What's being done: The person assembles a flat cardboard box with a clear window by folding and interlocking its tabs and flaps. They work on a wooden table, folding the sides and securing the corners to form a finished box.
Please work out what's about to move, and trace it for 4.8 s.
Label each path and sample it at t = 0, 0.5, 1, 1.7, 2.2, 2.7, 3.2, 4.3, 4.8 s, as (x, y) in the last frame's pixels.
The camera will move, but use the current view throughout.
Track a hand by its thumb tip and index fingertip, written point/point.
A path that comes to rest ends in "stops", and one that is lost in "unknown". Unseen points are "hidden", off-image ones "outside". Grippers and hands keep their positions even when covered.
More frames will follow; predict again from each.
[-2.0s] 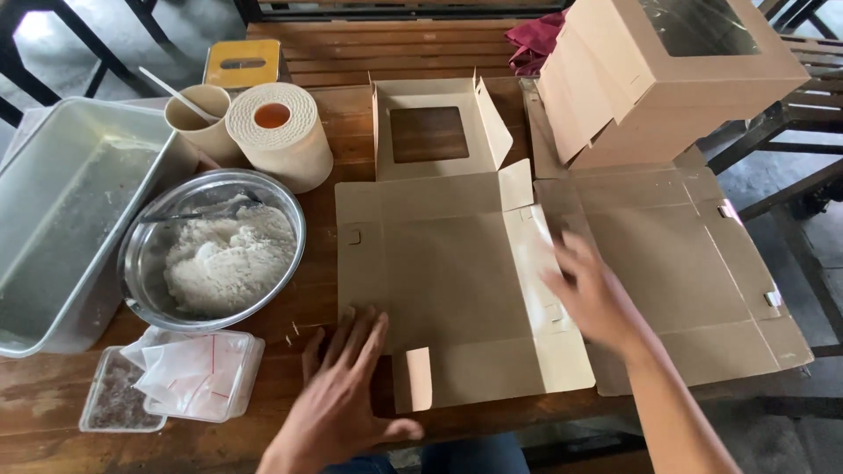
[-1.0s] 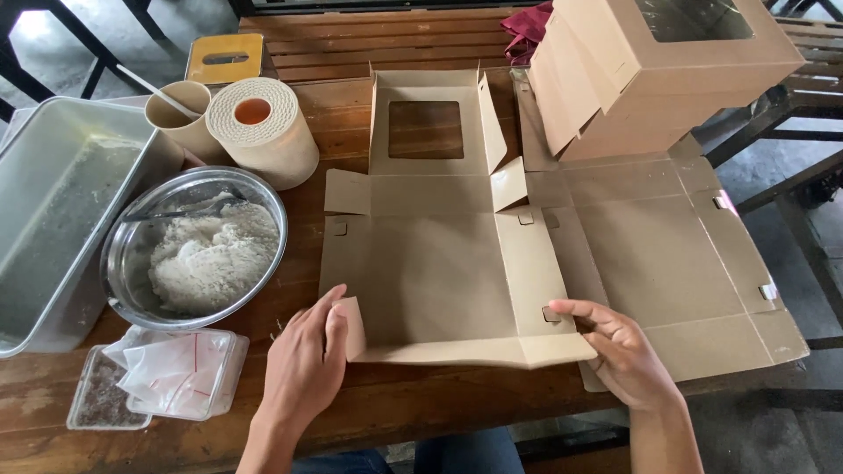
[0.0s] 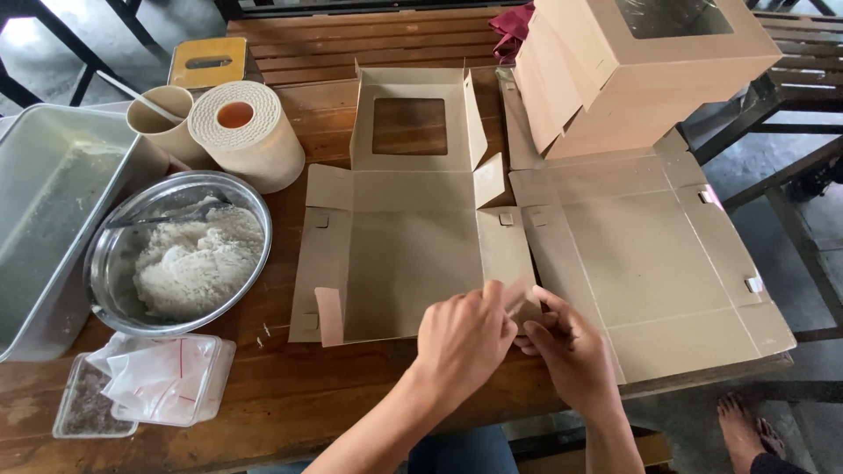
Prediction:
brown cardboard box with clear window: (412, 221) (407, 218) (407, 211) (406, 211) (407, 210) (407, 210) (410, 211) (436, 209) (440, 206)
left hand: (497, 315)/(488, 315) (472, 297)/(462, 310) (465, 302)/(445, 318) (459, 289)/(439, 320) (465, 290)/(446, 315) (454, 302)/(451, 313) (456, 303)/(457, 315) (348, 310)/(347, 326) (376, 307)/(375, 300)
right hand: (532, 325)/(535, 293) (509, 332)/(531, 280) (497, 318)/(489, 293) (471, 309)/(471, 280) (467, 303)/(470, 279) (481, 303)/(474, 295) (477, 305)/(480, 303) (514, 272)/(529, 251) (398, 311)/(409, 314)

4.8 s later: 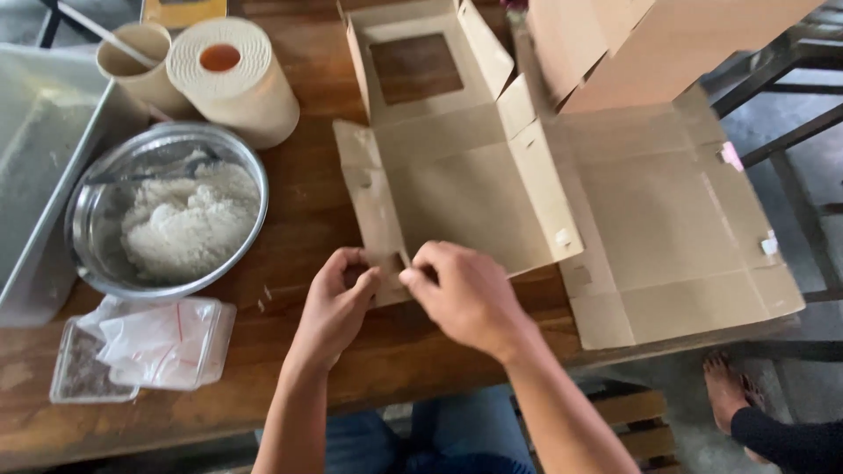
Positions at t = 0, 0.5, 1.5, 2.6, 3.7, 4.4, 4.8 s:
brown cardboard box with clear window: (448, 161) (448, 161) (441, 160) (441, 160) (426, 189) stops
left hand: (380, 268)/(378, 261) (390, 269)/(392, 256) (411, 268)/(401, 255) (412, 263)/(399, 270) (346, 306)/(330, 313) (343, 179)/(340, 136) (353, 161)/(352, 114)
right hand: (404, 272)/(415, 275) (412, 263)/(417, 281) (407, 259)/(417, 275) (412, 267)/(408, 280) (517, 204)/(524, 187) (508, 189)/(506, 148) (509, 138)/(521, 111)

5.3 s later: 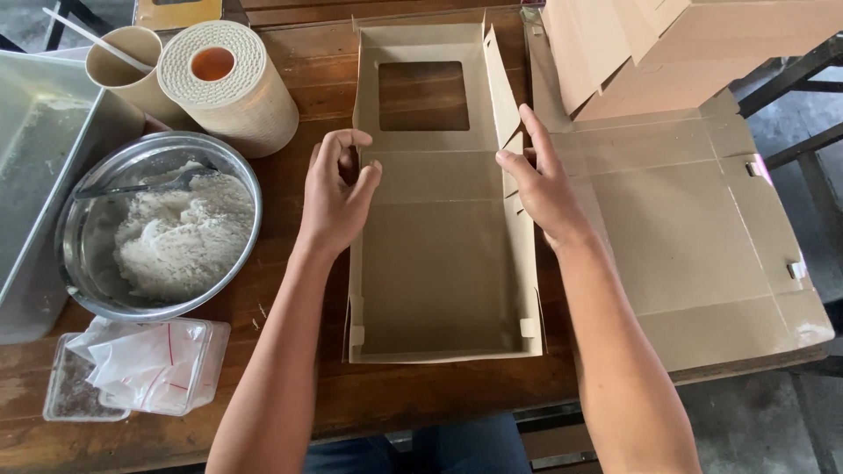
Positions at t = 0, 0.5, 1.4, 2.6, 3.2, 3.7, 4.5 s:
brown cardboard box with clear window: (432, 201) (436, 206) (441, 212) (429, 229) (427, 228) (430, 230) (426, 224)
left hand: (370, 164)/(364, 140) (354, 166)/(341, 203) (397, 223)/(382, 233) (518, 202)/(507, 217) (510, 203)/(505, 220) (511, 202)/(507, 216) (503, 217)/(502, 214)
right hand: (500, 153)/(523, 105) (507, 174)/(518, 118) (527, 211)/(516, 197) (528, 215)/(527, 198) (532, 224)/(526, 193) (529, 208)/(523, 191) (509, 204)/(511, 195)

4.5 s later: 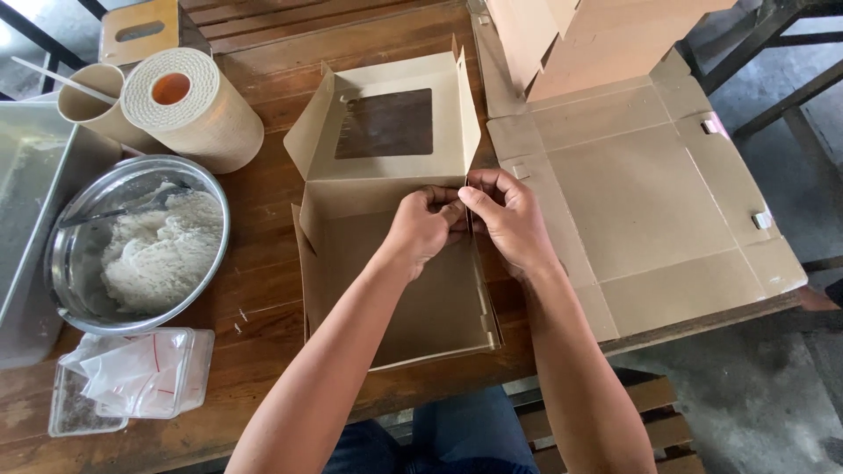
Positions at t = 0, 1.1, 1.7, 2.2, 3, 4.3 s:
brown cardboard box with clear window: (389, 215) (394, 221) (381, 220) (386, 221) (388, 228) (411, 214)
left hand: (462, 200)/(464, 197) (323, 245)/(296, 222) (454, 193)/(458, 208) (459, 203)/(469, 217) (449, 240)/(445, 235) (354, 234)/(351, 235)
right hand: (462, 185)/(465, 178) (467, 198)/(487, 219) (457, 197)/(471, 235) (463, 200)/(464, 211) (465, 198)/(480, 218) (326, 227)/(343, 238)

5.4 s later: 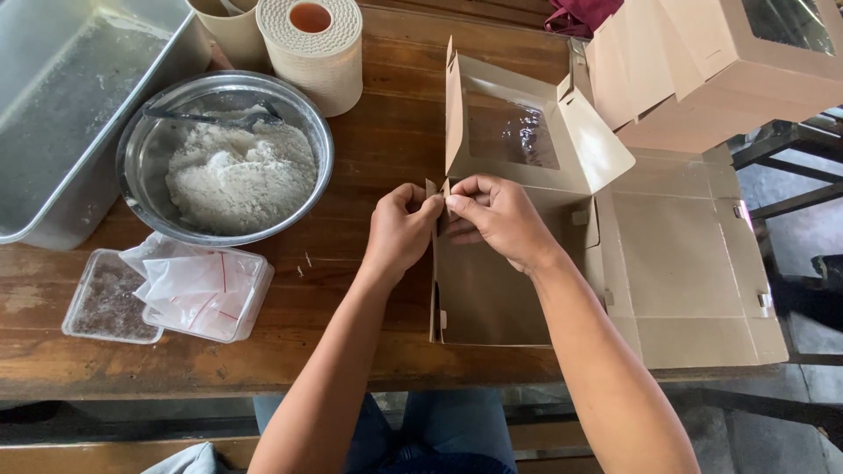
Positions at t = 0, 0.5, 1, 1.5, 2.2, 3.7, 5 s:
brown cardboard box with clear window: (520, 211) (521, 213) (516, 213) (507, 216) (498, 311) (484, 313) (456, 312)
left hand: (436, 198)/(433, 211) (461, 182)/(441, 187) (445, 196)/(429, 207) (430, 203)/(415, 203) (454, 211)/(401, 204) (400, 187)/(403, 151) (535, 180)/(521, 194)
right hand: (450, 197)/(448, 199) (456, 192)/(448, 196) (455, 202)/(439, 201) (596, 192)/(621, 176) (550, 271)/(547, 275) (538, 204)/(527, 148) (534, 195)/(525, 184)

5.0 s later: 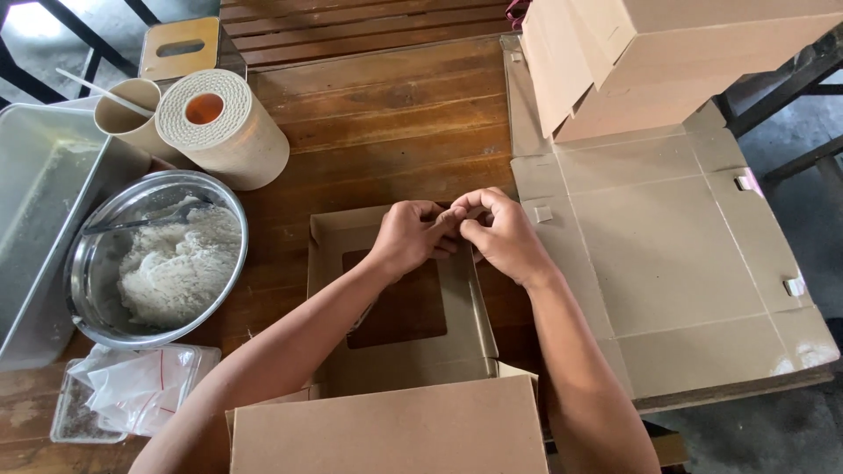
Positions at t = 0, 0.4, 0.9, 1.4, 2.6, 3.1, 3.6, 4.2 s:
right hand: (461, 225)/(453, 214) (459, 226)/(453, 201) (466, 211)/(463, 187) (470, 216)/(471, 185) (461, 215)/(466, 192) (458, 209)/(461, 200) (463, 210)/(462, 198) (444, 212)/(451, 198)

